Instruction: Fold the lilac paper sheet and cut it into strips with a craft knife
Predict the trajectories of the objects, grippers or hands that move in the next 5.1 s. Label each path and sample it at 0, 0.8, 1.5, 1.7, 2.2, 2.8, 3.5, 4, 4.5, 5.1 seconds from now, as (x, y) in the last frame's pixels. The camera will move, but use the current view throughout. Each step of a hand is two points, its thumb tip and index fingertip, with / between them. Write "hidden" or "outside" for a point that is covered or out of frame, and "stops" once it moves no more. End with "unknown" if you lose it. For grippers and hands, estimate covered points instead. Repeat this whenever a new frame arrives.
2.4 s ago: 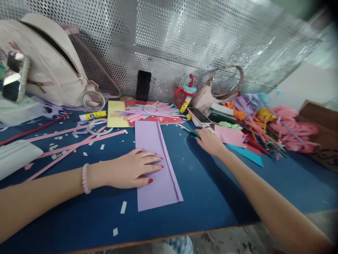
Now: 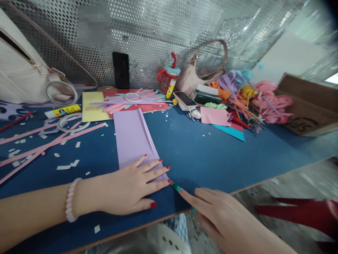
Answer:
lilac paper sheet: (136, 148) (136, 148) (136, 148) (136, 148) (136, 148) (139, 149) (138, 146) (139, 153) (141, 158) (140, 154)
green craft knife: (182, 192) (181, 180) (172, 163) (170, 158) (170, 156) (165, 144) (162, 135) (164, 141) (163, 143) (159, 133)
left hand: (157, 205)/(170, 181) (153, 210)/(167, 178) (154, 208)/(168, 178) (154, 209)/(168, 179) (144, 159)/(157, 146) (144, 163)/(158, 150) (144, 138)/(152, 121) (145, 144)/(150, 127) (141, 152)/(152, 134) (141, 152)/(152, 137)
right hand: (201, 207)/(179, 193) (196, 190)/(178, 181) (185, 170)/(170, 164) (182, 165)/(168, 158) (182, 164)/(167, 156) (176, 150)/(163, 144) (172, 140)/(159, 137) (176, 144)/(162, 142) (176, 147)/(162, 143) (168, 138)/(157, 134)

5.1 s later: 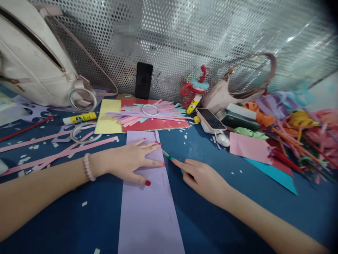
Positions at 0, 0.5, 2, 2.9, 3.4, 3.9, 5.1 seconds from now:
green craft knife: (174, 160) (169, 151) (179, 138) (179, 138) (179, 138) (179, 138) (195, 139)
lilac paper strip: hidden (168, 190) (190, 197) (138, 110) (135, 109) hidden hidden
thin white tape roll: (151, 109) (151, 109) (151, 109) (151, 109) (147, 107) (156, 86) (144, 111)
left hand: (148, 186)/(165, 165) (154, 162)/(163, 144) (150, 153)/(149, 151) (125, 114)/(123, 112) (123, 114)/(122, 112) unknown
right hand: (185, 171)/(171, 161) (180, 161)/(168, 151) (183, 159)/(176, 147) (158, 105)/(160, 99) (142, 105)/(145, 100) (153, 94)/(155, 93) (202, 143)/(199, 141)

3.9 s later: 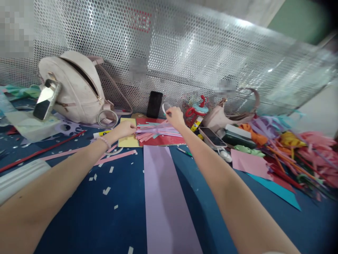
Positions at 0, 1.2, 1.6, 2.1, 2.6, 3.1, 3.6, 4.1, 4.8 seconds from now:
lilac paper sheet: (165, 196) (169, 203) (172, 206) (170, 195) (177, 173) (179, 167) (179, 167) stops
green craft knife: (186, 152) (202, 154) stops
thin white tape roll: (167, 110) (157, 129) stops
right hand: (165, 116)/(166, 115) (208, 158)/(205, 157) (183, 181)/(176, 164) (190, 175)/(174, 175) (197, 171)/(195, 174) (186, 185)/(182, 188) (167, 187)/(166, 191) (162, 185)/(166, 188) (156, 186)/(162, 186)

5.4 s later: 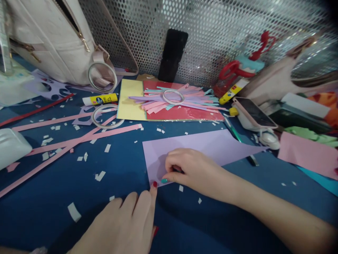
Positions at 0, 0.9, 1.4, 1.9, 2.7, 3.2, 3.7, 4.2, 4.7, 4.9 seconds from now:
lilac paper sheet: (196, 152) (199, 155) (200, 157) (195, 157) (200, 157) (198, 158) stops
left hand: (136, 214)/(153, 191) (137, 193)/(147, 193) (136, 193)/(143, 192) (136, 195)/(140, 195) (142, 189)/(152, 190) (142, 191)/(147, 192) (146, 183)/(150, 188) (150, 185)/(166, 186) (149, 185)/(162, 188) (149, 186)/(159, 191)
right hand: (163, 176)/(174, 177) (164, 177)/(171, 179) (156, 187)/(170, 175) (174, 183)/(186, 169) (174, 180)/(185, 179) (167, 187)/(170, 193) (184, 178)/(177, 187) (183, 176)/(179, 181) (182, 175)/(181, 180) (167, 183)/(175, 178)

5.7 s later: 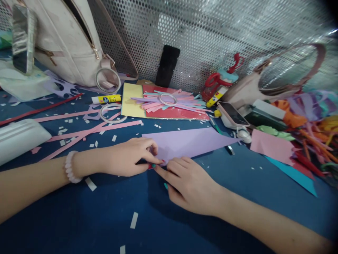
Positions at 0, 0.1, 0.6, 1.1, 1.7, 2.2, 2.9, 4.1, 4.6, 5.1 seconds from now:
lilac paper sheet: (185, 144) (185, 144) (185, 145) (185, 145) (188, 146) (188, 145) (190, 145) (190, 147) (191, 145) (193, 146)
left hand: (148, 164)/(161, 167) (148, 163)/(161, 166) (147, 163)/(162, 167) (146, 163)/(163, 168) (146, 163)/(163, 167) (155, 162)/(167, 163) (156, 163)/(172, 166) stops
right hand: (168, 182)/(155, 170) (166, 183)/(154, 170) (171, 182)/(161, 170) (182, 176)/(174, 168) (201, 166)/(191, 162) (186, 156)/(190, 160) (186, 168)/(178, 166) (214, 167)/(202, 161) (229, 161)/(219, 162) (239, 155)/(235, 155)

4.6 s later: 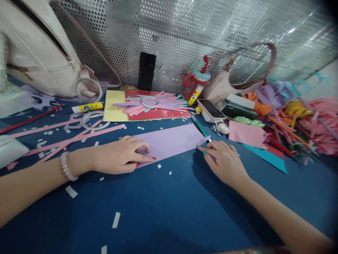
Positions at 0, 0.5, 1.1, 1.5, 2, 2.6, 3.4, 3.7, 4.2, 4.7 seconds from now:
lilac paper sheet: (169, 142) (168, 142) (161, 143) (163, 173) (158, 179) (162, 181) (161, 177) stops
green craft knife: (201, 128) (201, 128) (201, 128) (201, 128) (199, 127) (210, 144) (217, 249) (220, 249) (220, 247) (222, 245)
left hand: (139, 162)/(156, 163) (138, 161)/(154, 162) (135, 148)/(144, 141) (140, 174)/(157, 170) (145, 193)/(159, 170) (162, 195)/(167, 161) (191, 243)/(206, 207) outside/(209, 221) outside/(209, 225) (180, 230)/(194, 188)
right hand: (206, 151)/(200, 154) (215, 145)/(213, 146) (204, 131)/(196, 131) (163, 123)/(156, 116) (201, 131)/(198, 123) (218, 152)/(209, 143) outside outside outside outside

